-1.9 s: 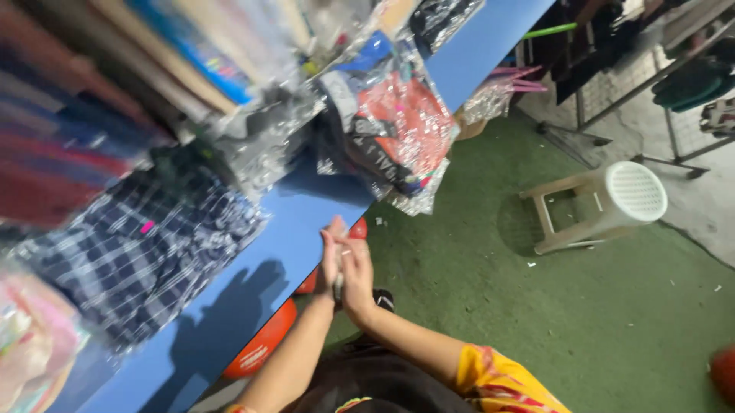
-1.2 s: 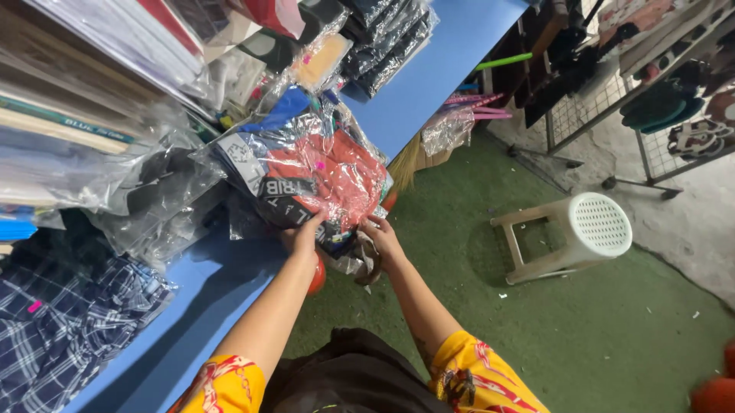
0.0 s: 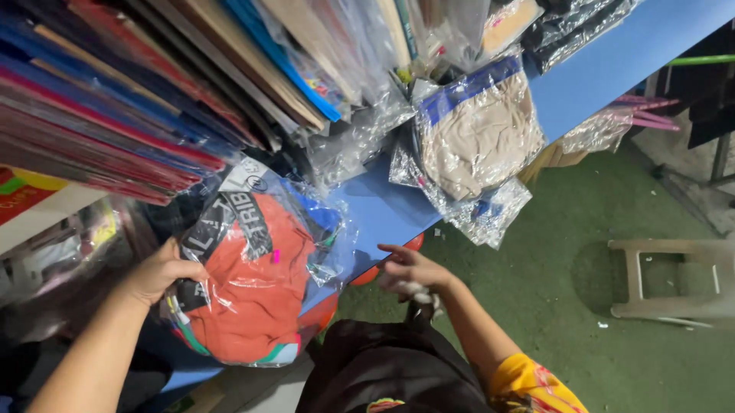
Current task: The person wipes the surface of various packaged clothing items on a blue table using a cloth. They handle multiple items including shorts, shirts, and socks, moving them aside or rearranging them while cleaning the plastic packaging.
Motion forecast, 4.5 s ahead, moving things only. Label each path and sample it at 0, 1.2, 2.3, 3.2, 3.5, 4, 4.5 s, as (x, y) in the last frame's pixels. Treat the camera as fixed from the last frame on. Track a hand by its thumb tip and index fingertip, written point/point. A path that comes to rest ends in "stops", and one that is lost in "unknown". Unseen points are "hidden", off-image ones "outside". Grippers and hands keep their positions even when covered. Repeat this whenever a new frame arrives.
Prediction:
beige wiping cloth: (411, 293) (363, 206) (385, 199) stops
bagged orange Tribal boxer briefs: (253, 270) (256, 288) (256, 291) (263, 288) (215, 243) (217, 203) (204, 192)
left hand: (202, 271)/(218, 239) (249, 370)/(236, 370) (211, 376)/(215, 371) (232, 346)/(220, 333) (179, 292)/(154, 278) (185, 232)/(156, 228) (315, 225)/(304, 207)
right hand: (386, 266)/(378, 246) (361, 220)/(362, 195) (343, 234)/(340, 234) (328, 254)/(328, 241) (300, 204)/(293, 191) (302, 210)/(290, 180) (501, 163)/(495, 176)

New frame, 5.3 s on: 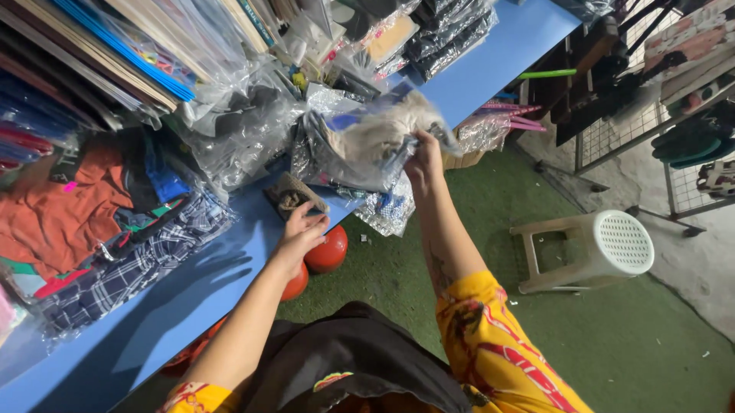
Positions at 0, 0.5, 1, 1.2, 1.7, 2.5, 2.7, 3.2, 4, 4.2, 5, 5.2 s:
bagged beige boxer briefs with blue waistband: (379, 135) (330, 185) (203, 301) (214, 301) (204, 305) (236, 311) (223, 320) (89, 261) (31, 237) (34, 229) (81, 213) (81, 213)
bagged gray boxer briefs: (327, 161) (327, 161) (327, 161) (327, 161) (327, 161) (327, 161) (327, 161) (327, 161) (327, 161) (327, 161) (358, 133) (367, 134)
left hand: (322, 223)/(314, 204) (177, 271)/(210, 242) (96, 345)/(145, 308) (148, 337)/(170, 314) (138, 330)/(159, 301) (146, 335)/(154, 331) (137, 345)/(140, 345) outside (120, 214)/(104, 195) (127, 200)/(118, 189) (268, 275)/(257, 253) (245, 256)/(252, 250)
right hand: (415, 127)/(407, 128) (303, 272)/(304, 251) (239, 343)/(218, 314) (187, 317)/(204, 287) (198, 281)/(183, 242) (275, 262)/(289, 244) (282, 260)/(289, 245) (163, 163)/(150, 149) (303, 287)/(287, 276) (317, 285)/(306, 275) (333, 170)/(331, 143) (355, 155)/(349, 139)

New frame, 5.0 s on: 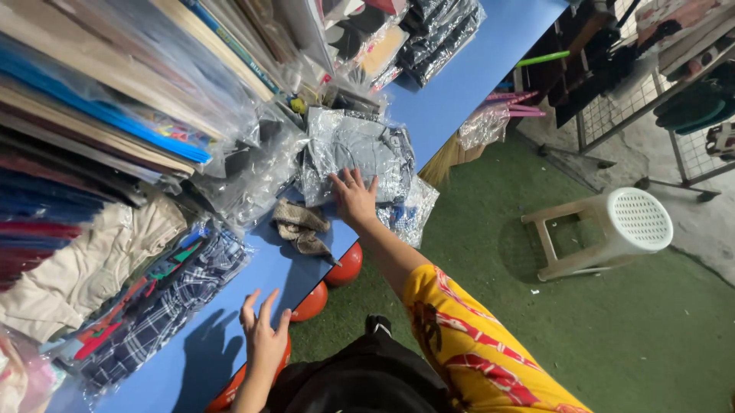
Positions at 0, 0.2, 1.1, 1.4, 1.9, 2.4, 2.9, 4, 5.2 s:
bagged gray boxer briefs: (358, 157) (364, 158) (356, 212) (366, 218) (234, 331) (96, 277) (85, 289) stops
bagged multicolored underwear: (410, 212) (410, 212) (410, 212) (410, 212) (410, 212) (410, 212) (410, 212) (354, 207) (214, 366)
left hand: (289, 312)/(276, 291) (264, 296)/(270, 287) (333, 213)/(315, 212) (333, 233)/(318, 219) (168, 390)/(149, 370) (38, 311)/outside (275, 256)/(260, 235) (368, 213)/(356, 218) outside/(154, 390)
right hand: (338, 195)/(333, 170) (359, 178)/(350, 163) (406, 197)/(409, 200) (416, 196)/(419, 180) (266, 305)/(279, 292) (220, 241)/(210, 214) (420, 228)/(435, 218) (384, 241)/(397, 228) (234, 363)/(220, 330)

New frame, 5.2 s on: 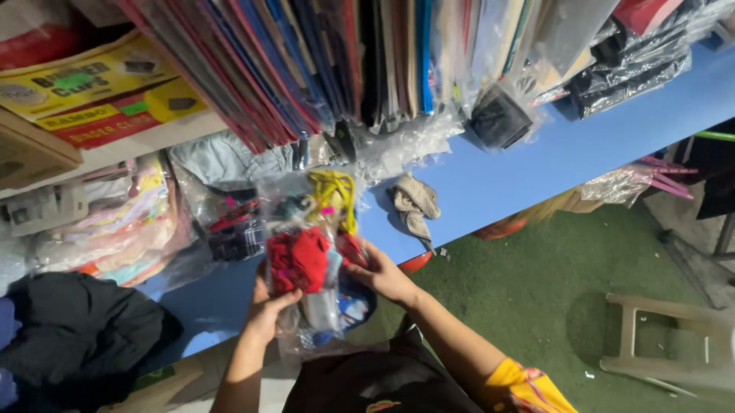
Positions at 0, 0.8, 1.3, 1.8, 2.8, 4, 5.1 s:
beige wiping cloth: (415, 204) (415, 204) (415, 204) (415, 204) (383, 237) (296, 236) (367, 248)
bagged multicolored underwear: (315, 262) (235, 172) (233, 163) (260, 168) (223, 174) stops
left hand: (300, 293)/(276, 252) (226, 154)/(178, 134) (219, 144)/(190, 133) (286, 101)/(265, 75) (365, 217)/(363, 202) (160, 337)/(113, 317) (93, 126)/(83, 132)
right hand: (348, 267)/(345, 235) (403, 270)/(408, 247) (414, 278)/(417, 259) (407, 277)/(407, 262) (401, 250)/(391, 235) (277, 253)/(301, 228) (366, 270)/(370, 243)

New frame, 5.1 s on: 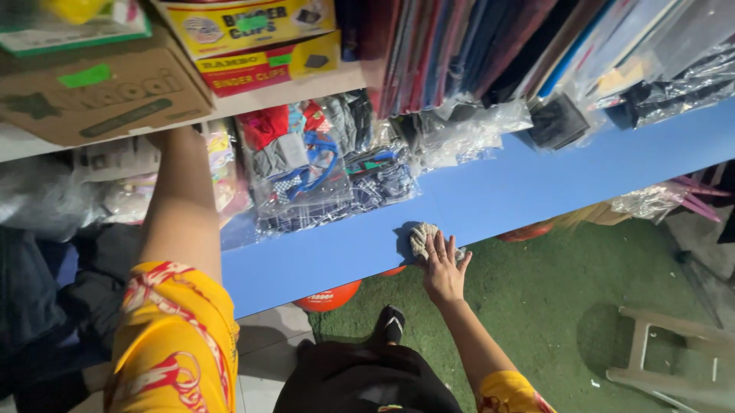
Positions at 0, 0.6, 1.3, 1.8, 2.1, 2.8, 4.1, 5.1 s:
beige wiping cloth: (423, 240) (486, 247) (415, 242) (425, 213) (428, 264) (418, 218) (496, 218) (602, 184)
small pack of pink underwear: hidden (391, 223) (412, 236) (400, 260) (426, 230) (458, 230) (456, 216) (535, 193)
small pack with black garment and white backing: (115, 158) (115, 158) (115, 158) (115, 158) (115, 158) (115, 158) (115, 158) (300, 190)
left hand: (200, 92)/(188, 97) (371, 252)/(368, 232) (377, 257)/(381, 255) (374, 250)/(378, 258) (393, 234)/(397, 238) (408, 279)/(414, 256) (284, 181)/(271, 171) (275, 221)/(265, 192)
right hand: (422, 261)/(429, 234) (507, 257)/(506, 233) (391, 279)/(385, 250) (409, 236)/(402, 211) (437, 296)/(418, 272) (409, 248)/(399, 225) (511, 230)/(505, 215) (593, 181)/(603, 176)

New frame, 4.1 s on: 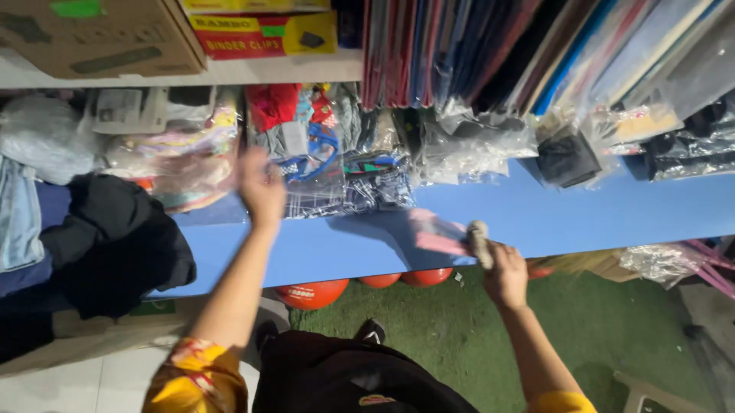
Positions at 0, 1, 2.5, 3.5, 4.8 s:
beige wiping cloth: (480, 244) (599, 232) (379, 234) (488, 309) (431, 217)
small pack of pink underwear: (439, 234) (537, 222) stops
small pack with black garment and white backing: (129, 111) (292, 174) (396, 252) (406, 247) (415, 252)
left hand: (274, 164)/(262, 151) (252, 201)/(250, 171) (368, 231)/(352, 211) (381, 272)/(384, 267) (388, 256)/(371, 230)
right hand: (492, 259)/(489, 243) (588, 227)/(600, 224) (369, 255)/(367, 236) (493, 315)/(496, 301) (428, 241)/(432, 217)

